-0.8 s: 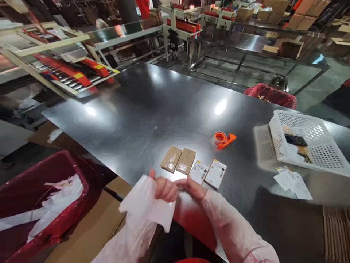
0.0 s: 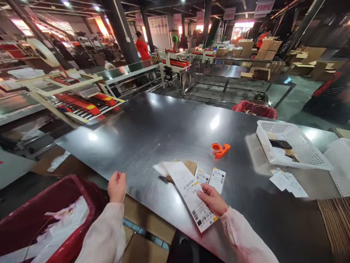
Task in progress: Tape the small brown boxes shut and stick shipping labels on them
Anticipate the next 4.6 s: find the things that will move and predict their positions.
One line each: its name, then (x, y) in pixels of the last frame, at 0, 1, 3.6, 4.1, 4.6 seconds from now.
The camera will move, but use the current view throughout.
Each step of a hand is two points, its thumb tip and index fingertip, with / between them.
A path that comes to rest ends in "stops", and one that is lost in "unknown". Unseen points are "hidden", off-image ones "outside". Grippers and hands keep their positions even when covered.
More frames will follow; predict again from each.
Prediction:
strip of white shipping labels: (190, 194) (183, 200) (164, 200) (152, 215) (139, 233)
left hand: (135, 168)/(133, 165) (187, 180)/(188, 182) (164, 168)/(172, 174) unknown
right hand: (195, 192)/(195, 191) (191, 167)/(192, 168) (179, 160)/(181, 162) (179, 159)/(181, 160) (163, 170)/(166, 161)

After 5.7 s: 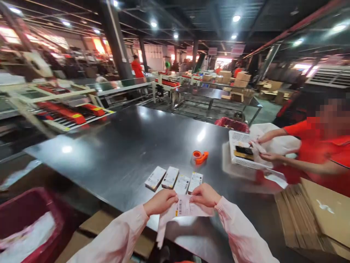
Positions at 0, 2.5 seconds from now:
strip of white shipping labels: (183, 207) (215, 204)
left hand: (179, 200)/(175, 207) (224, 199)/(219, 203)
right hand: (190, 200)/(191, 204) (217, 202)/(218, 197)

